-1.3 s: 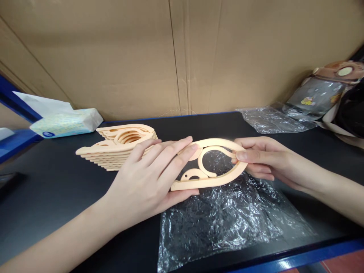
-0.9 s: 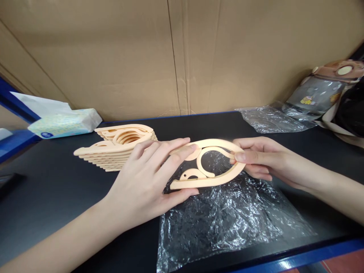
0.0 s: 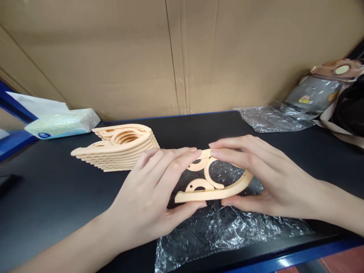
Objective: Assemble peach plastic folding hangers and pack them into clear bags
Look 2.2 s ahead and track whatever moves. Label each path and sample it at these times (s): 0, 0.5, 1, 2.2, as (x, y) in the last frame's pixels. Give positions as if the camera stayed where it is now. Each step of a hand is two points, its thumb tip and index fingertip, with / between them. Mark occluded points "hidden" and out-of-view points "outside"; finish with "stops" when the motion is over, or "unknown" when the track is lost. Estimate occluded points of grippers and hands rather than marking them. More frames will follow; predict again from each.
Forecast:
peach folding hanger: (212, 176) (270, 143) (242, 163) (199, 168)
clear plastic bag: (224, 216) (224, 216) (222, 203) (219, 206)
left hand: (203, 198)/(198, 155) (188, 181)/(199, 156) (192, 187)/(198, 160) (204, 224)/(213, 187)
right hand: (224, 202)/(207, 160) (274, 150)/(256, 118) (252, 176)/(232, 146) (223, 174)/(213, 144)

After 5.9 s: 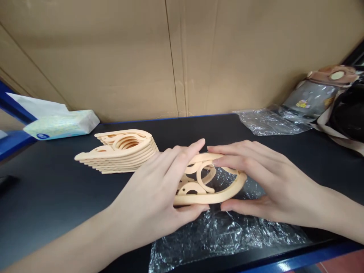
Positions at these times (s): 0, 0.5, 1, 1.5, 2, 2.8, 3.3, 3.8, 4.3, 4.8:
peach folding hanger: (191, 182) (191, 182) (188, 173) (197, 165) (195, 155) stops
peach folding hanger: (206, 180) (246, 182) (277, 183) (263, 181) (249, 164) (250, 164) (234, 179) (223, 183) (213, 186) (206, 186)
clear plastic bag: (219, 216) (219, 216) (219, 204) (224, 193) (219, 179) stops
left hand: (199, 195)/(203, 143) (172, 206)/(187, 168) (155, 242)/(167, 192) (177, 226)/(186, 178) (181, 209)/(184, 169) (178, 209)/(184, 170) (178, 208)/(183, 169) (181, 204)/(179, 161) (180, 201)/(178, 160) (179, 201)/(178, 161)

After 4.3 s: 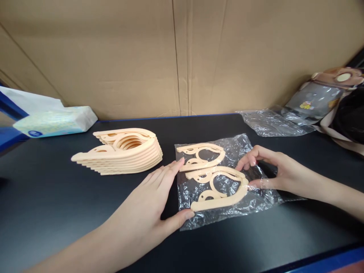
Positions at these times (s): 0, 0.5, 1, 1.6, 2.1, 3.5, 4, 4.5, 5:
peach folding hanger: (218, 188) (212, 188) (204, 188) (205, 194) stops
peach folding hanger: (117, 145) (117, 145) (117, 145) (117, 145) (117, 145) (121, 144) (165, 160) (213, 168) (212, 168)
left hand: (186, 205)/(184, 161) (185, 205)/(184, 162) (177, 207)/(184, 173) (181, 207)/(184, 176) (180, 209)/(184, 175) (120, 157)/(118, 128) (169, 182)/(151, 138) (208, 195)/(193, 143) (198, 190)/(192, 147)
right hand: (246, 185)/(257, 170) (240, 187)/(253, 171) (245, 159)/(254, 153) (228, 142)/(222, 133) (230, 146)/(219, 130) (242, 137)/(237, 132) (237, 152)/(229, 152) (235, 161)/(241, 175) (237, 164)/(242, 176)

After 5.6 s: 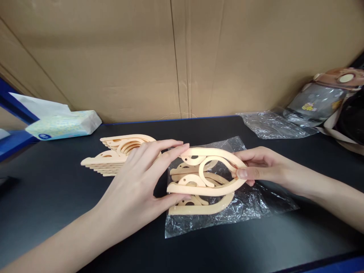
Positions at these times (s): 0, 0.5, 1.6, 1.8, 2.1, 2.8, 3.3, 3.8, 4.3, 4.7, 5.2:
peach folding hanger: (202, 200) (202, 200) (202, 200) (202, 200) (202, 200) (202, 200) (202, 200) (202, 200) (202, 200) (202, 200) (212, 210)
peach folding hanger: (207, 172) (212, 178) (208, 170) (208, 169) (206, 173) (219, 186) (271, 147) (244, 156) (247, 156) (234, 169) (215, 169)
clear plastic bag: (223, 190) (223, 190) (223, 190) (223, 190) (223, 190) (223, 190) (223, 190) (225, 188) (228, 194) (233, 199) (233, 201)
left hand: (185, 184)/(188, 149) (196, 210)/(195, 150) (188, 186)/(191, 153) (186, 186)/(190, 151) (185, 186)/(190, 153) (194, 199)/(196, 158) (194, 198)/(196, 164) (195, 199)/(199, 171) (197, 207)/(201, 175) (196, 210)/(206, 180) (174, 177)/(193, 165)
right hand: (230, 175)/(229, 183) (228, 168)/(230, 176) (228, 170)/(230, 178) (229, 169)/(230, 178) (230, 173)/(221, 162) (228, 205)/(214, 152) (270, 156)/(259, 114) (246, 167)/(237, 134) (251, 167)/(245, 138) (243, 183)/(231, 144) (237, 178)/(224, 140)

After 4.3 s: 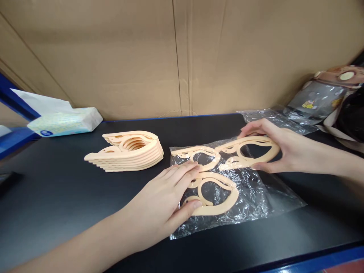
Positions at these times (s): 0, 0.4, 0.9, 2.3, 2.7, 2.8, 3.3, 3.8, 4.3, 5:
peach folding hanger: (208, 193) (208, 193) (214, 203) (225, 216) (223, 216) (222, 216) (220, 210) (208, 201) stops
peach folding hanger: (248, 152) (235, 165) (216, 165) (210, 171) (210, 172) (211, 171) (208, 168) (202, 161) stops
peach folding hanger: (125, 146) (125, 146) (125, 146) (125, 146) (125, 146) (125, 146) (125, 146) (125, 146) (131, 145) (133, 141)
clear plastic bag: (229, 189) (234, 193) (233, 195) (240, 203) (239, 204) (240, 204) (239, 199) (231, 189) stops
left hand: (199, 201)/(202, 171) (198, 204)/(207, 176) (176, 172)/(195, 161) (179, 165)/(185, 159) (176, 162)/(180, 160) (176, 162)/(182, 160) (190, 182)/(190, 179) (174, 159)/(175, 144) (150, 158)/(145, 133) (152, 150)/(151, 127)
right hand: (252, 162)/(246, 134) (243, 178)/(232, 141) (238, 174)/(226, 136) (232, 179)/(217, 146) (233, 177)/(217, 148) (234, 177)/(218, 148) (231, 174)/(218, 145) (233, 165)/(221, 139) (239, 154)/(228, 138) (246, 146)/(235, 133)

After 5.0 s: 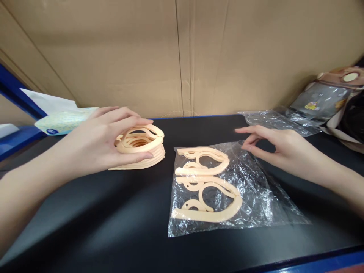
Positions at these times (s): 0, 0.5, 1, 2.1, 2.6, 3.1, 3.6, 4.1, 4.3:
peach folding hanger: (135, 140) (197, 194) (205, 188) (221, 183) (216, 187) (215, 188) (285, 153) (276, 185) (271, 177)
left hand: (153, 149)/(153, 127) (210, 214)/(210, 170) (198, 199)/(203, 160) (208, 203)/(202, 155) (216, 197)/(218, 208) (211, 195)/(213, 202) (179, 215)/(203, 174) (162, 199)/(202, 177) (164, 197)/(201, 176)
right hand: (246, 146)/(236, 134) (225, 204)/(227, 204) (235, 192)/(253, 200) (227, 201)/(216, 157) (222, 205)/(214, 157) (224, 206)/(213, 160) (281, 165)/(273, 134) (282, 195)/(261, 162) (277, 190)/(260, 157)

